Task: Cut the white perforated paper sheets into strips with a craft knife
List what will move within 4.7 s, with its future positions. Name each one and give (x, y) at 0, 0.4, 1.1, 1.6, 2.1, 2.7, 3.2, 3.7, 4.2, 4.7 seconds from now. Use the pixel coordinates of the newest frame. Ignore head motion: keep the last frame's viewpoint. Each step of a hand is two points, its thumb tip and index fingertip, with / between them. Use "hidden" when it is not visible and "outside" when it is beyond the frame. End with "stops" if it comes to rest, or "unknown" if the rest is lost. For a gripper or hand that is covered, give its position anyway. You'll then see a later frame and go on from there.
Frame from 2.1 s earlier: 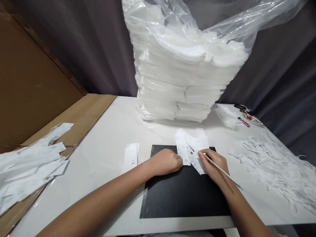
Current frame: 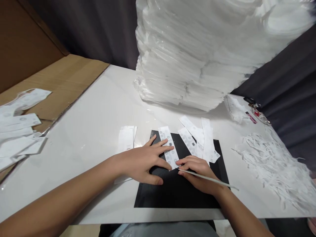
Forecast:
craft knife with white handle: (207, 178) (202, 191) (190, 140) (189, 143) (216, 145) (200, 174) (197, 181) (193, 193) (227, 165) (210, 172)
white patterned paper strip: (169, 148) (169, 149) (168, 167) (168, 168) (167, 167) (169, 166) (169, 167) (168, 167) (168, 184) (115, 163)
left hand: (160, 183)/(173, 171) (157, 182)/(169, 175) (163, 190)/(177, 162) (161, 189)/(176, 162) (164, 182)/(175, 163) (169, 170)/(172, 142) (169, 172)/(171, 142) (168, 173)/(170, 142) (172, 172)/(177, 167) (112, 135)/(119, 134)
right hand: (180, 171)/(179, 174) (188, 164)/(183, 166) (169, 139)/(168, 142) (168, 140)/(167, 144) (193, 130)/(192, 133) (174, 164)/(176, 171) (173, 166)/(173, 172) (171, 169)/(170, 175) (209, 145)/(208, 149) (193, 155)/(191, 158)

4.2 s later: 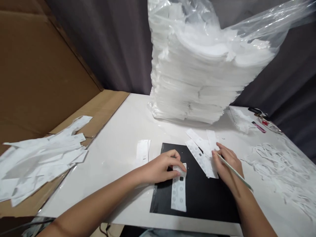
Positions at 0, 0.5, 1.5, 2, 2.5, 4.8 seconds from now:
craft knife with white handle: (234, 171) (218, 179) (227, 172) (219, 180) (225, 166) hidden
white patterned paper strip: (179, 187) (137, 165) (144, 153) stops
white patterned paper strip: (198, 156) (198, 156) (197, 156) (190, 159) (185, 158) (173, 157)
left hand: (182, 175)/(186, 172) (137, 144)/(140, 144) (204, 209)/(202, 175) (176, 152)/(177, 147) (177, 162)/(181, 156) (178, 137)/(175, 135)
right hand: (215, 153)/(215, 157) (201, 162)/(200, 165) (206, 154)/(205, 158) (195, 162)/(196, 167) (197, 158)/(201, 166) (226, 219)/outside

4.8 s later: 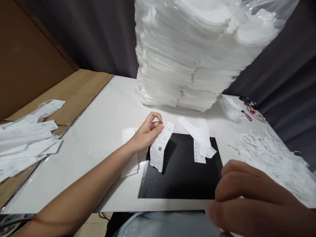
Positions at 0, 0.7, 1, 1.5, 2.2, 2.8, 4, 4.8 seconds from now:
craft knife with white handle: hidden hidden (224, 176) (198, 170) (199, 170) (191, 197) (189, 157) (203, 178)
white patterned paper strip: (160, 146) (169, 147) (168, 145) (167, 145) (167, 145) (168, 145) (170, 171) (173, 171)
left hand: (166, 126)/(163, 124) (172, 158)/(175, 136) (170, 164)/(172, 135) (169, 165)/(172, 136) (170, 166)/(172, 136) (170, 165)/(172, 136) (165, 188)/(179, 165) (173, 170)/(177, 141)
right hand: (213, 213)/(221, 236) (213, 203)/(210, 225) (182, 172)/(183, 170) (174, 168)/(178, 170) (175, 167)/(179, 171) (174, 167)/(173, 173) (173, 149)/(174, 154) (179, 168)/(182, 175)

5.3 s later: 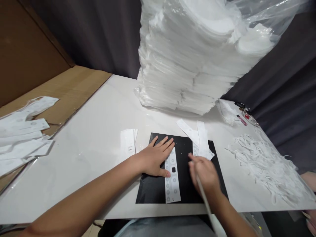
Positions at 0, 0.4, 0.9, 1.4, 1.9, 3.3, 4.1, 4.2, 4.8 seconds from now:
craft knife with white handle: (203, 194) (240, 178) (203, 164) (193, 157) (181, 172) (196, 154) (191, 170) (190, 171) (188, 178)
white patterned paper strip: (172, 174) (162, 174) (122, 160) (125, 142) stops
white patterned paper strip: (189, 132) (189, 132) (189, 132) (189, 131) (165, 143) (160, 142) (160, 148) stops
left hand: (170, 176)/(176, 147) (158, 158)/(159, 160) (126, 139)/(127, 130) (150, 124)/(150, 110) unknown
right hand: (193, 164)/(191, 165) (219, 153)/(222, 159) (201, 142)/(198, 140) (197, 141)/(194, 141) (173, 143)/(182, 149) (190, 137)/(187, 142) (169, 170)/(166, 171) (169, 170)/(165, 171) (166, 171)/(165, 174)

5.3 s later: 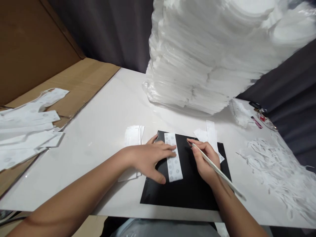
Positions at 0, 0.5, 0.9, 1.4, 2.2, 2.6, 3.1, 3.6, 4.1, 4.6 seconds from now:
craft knife with white handle: (217, 170) (204, 159) (203, 160) (218, 163) (203, 148) (202, 151) (226, 165) (206, 174) (206, 177) (218, 167)
white patterned paper strip: (173, 157) (173, 176) (173, 176) (176, 174) (178, 169) (179, 169) (179, 163) (177, 158) (177, 158) (175, 162)
left hand: (163, 183)/(177, 158) (162, 195)/(183, 182) (165, 194)/(184, 182) (169, 193)/(187, 178) (170, 160)/(178, 151) (170, 160)/(178, 150) (174, 160)/(176, 145) (174, 169)/(180, 140) (174, 170)/(180, 140) (175, 141)/(171, 137)
right hand: (193, 149)/(192, 152) (183, 151)/(181, 154) (183, 151)/(180, 153) (197, 144)/(195, 145) (184, 144)/(182, 146) (182, 146)/(180, 149) (197, 146)/(198, 151) (185, 160)/(184, 163) (201, 154)/(197, 155) (208, 150)/(206, 151)

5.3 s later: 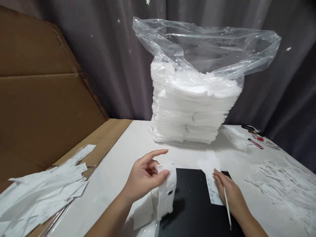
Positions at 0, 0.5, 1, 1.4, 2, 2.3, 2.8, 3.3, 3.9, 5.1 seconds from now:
craft knife with white handle: (227, 204) (221, 208) (241, 208) (232, 205) (225, 209) (220, 214) (220, 217) (216, 223) (238, 191) (238, 199)
white patterned paper strip: (166, 192) (155, 200) (166, 233) (187, 191) (190, 191) (189, 192) (190, 194) (189, 200) (143, 202) (146, 183)
left hand: (168, 169)/(167, 152) (152, 173)/(152, 171) (170, 192)/(177, 183) (189, 178)/(179, 159) (191, 181)/(187, 173) (192, 183)/(186, 178) (191, 179)/(182, 172) (192, 182)/(186, 172) (140, 169)/(137, 168) (182, 169)/(178, 153)
right hand: (215, 177)/(211, 170) (216, 185)/(209, 175) (221, 181)/(213, 171) (204, 182)/(213, 184) (197, 180)/(210, 189) (198, 181)/(206, 190) (199, 183)/(208, 196) (197, 187)/(200, 200) (226, 163)/(230, 170) (208, 168)/(219, 174)

